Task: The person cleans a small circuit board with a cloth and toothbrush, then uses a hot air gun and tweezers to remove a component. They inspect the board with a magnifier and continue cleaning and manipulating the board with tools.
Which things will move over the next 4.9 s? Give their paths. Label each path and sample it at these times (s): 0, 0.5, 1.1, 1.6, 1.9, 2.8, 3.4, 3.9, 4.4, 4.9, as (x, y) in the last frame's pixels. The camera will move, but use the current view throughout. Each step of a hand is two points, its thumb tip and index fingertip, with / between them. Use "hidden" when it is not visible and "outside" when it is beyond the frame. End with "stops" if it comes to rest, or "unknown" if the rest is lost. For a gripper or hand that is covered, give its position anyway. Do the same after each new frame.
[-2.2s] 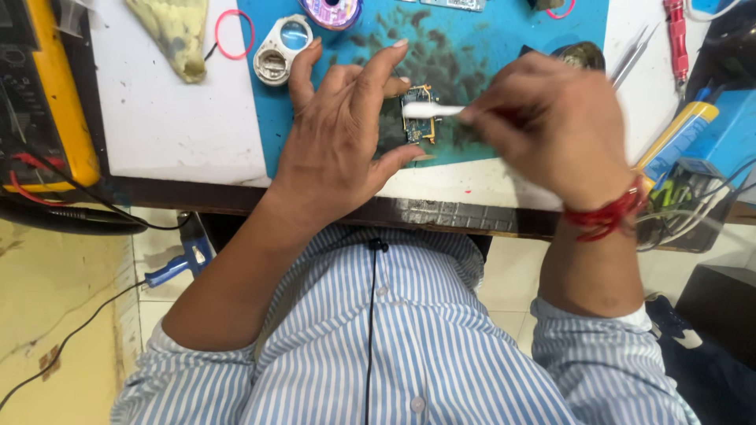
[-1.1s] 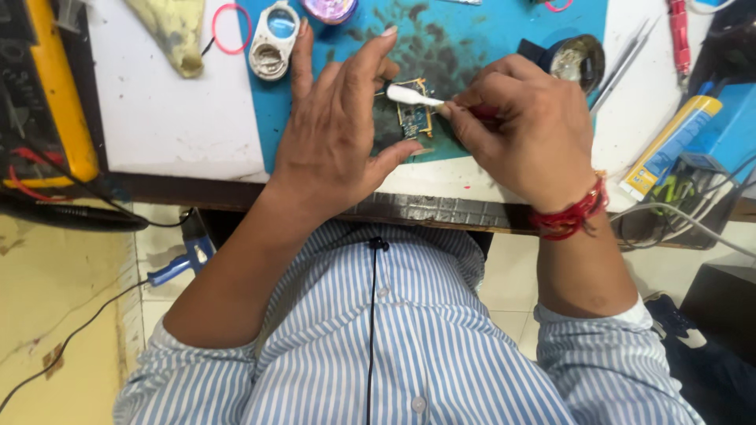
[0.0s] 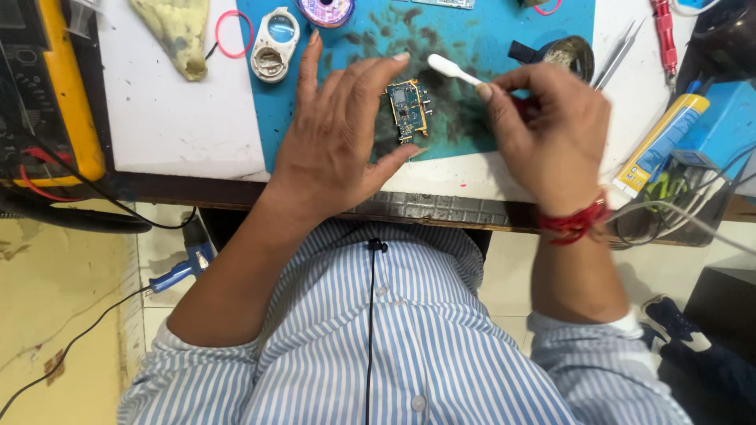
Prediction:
red and white toothbrush: (510, 99) (517, 122) (486, 133) (486, 139) (487, 130) (484, 131) (472, 133) (485, 129) (491, 118) (476, 122)
small circuit board: (405, 110) (405, 119) (396, 123) (395, 125) (396, 126) (397, 125) (400, 125) (400, 126) (403, 125) (395, 127)
left hand: (417, 152)/(390, 56) (416, 158)/(404, 64) (413, 161)/(391, 67) (412, 167)/(392, 75) (414, 166)/(390, 79) (415, 165)/(395, 77) (418, 166)/(396, 76) (418, 167)/(395, 68) (420, 170)/(388, 66) (417, 169)/(386, 65)
right hand: (490, 88)/(504, 87) (497, 116)/(496, 94) (433, 125)/(426, 105) (423, 128)/(422, 112) (423, 123)/(423, 108) (414, 136)/(411, 120) (409, 129)/(407, 112) (417, 124)/(418, 112) (423, 123)/(421, 109) (414, 117)/(416, 102)

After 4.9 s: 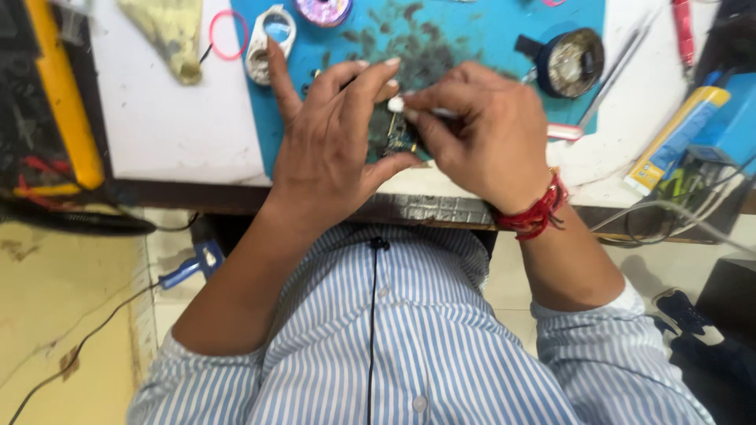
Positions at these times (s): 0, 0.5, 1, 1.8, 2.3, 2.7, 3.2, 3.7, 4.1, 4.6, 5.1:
red and white toothbrush: (482, 119) (484, 117) (487, 114) (479, 109) (481, 114) (493, 114) (495, 119) (497, 115) (473, 105) (528, 44) (524, 48)
left hand: (421, 167)/(388, 61) (424, 165)/(392, 60) (424, 165)/(391, 58) (419, 164)/(385, 58) (422, 164)/(385, 55) (421, 161)/(384, 53) (418, 158)/(381, 52) (422, 157)/(383, 48) (416, 157)/(372, 49) (413, 151)/(367, 54) (404, 150)/(368, 50)
right hand: (417, 114)/(419, 99) (428, 118)/(428, 104) (433, 119)/(433, 104) (419, 106)/(419, 90) (424, 115)/(427, 100) (410, 116)/(410, 104) (420, 116)/(418, 100) (417, 107)/(420, 89) (403, 92)/(404, 76) (484, 52)/(481, 37) (402, 159)/(394, 112)

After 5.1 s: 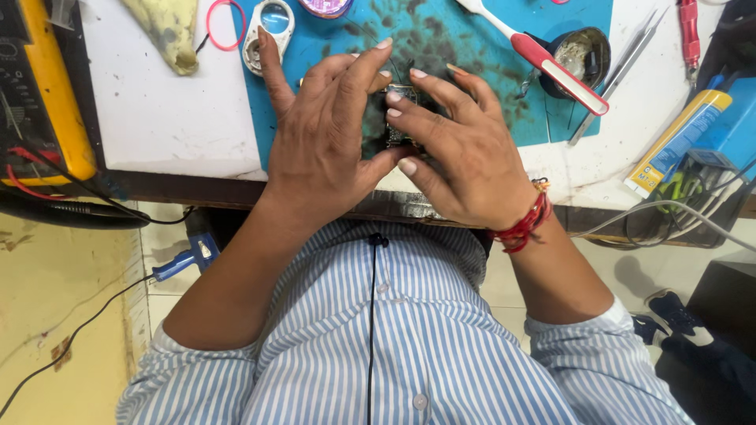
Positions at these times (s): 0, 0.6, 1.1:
small circuit board: (399, 114) (399, 114) (390, 94)
left hand: (408, 150)/(377, 49) (422, 168)/(378, 50) (409, 137)/(361, 61)
right hand: (407, 159)/(401, 112) (444, 112)/(469, 101) (467, 101)/(494, 99)

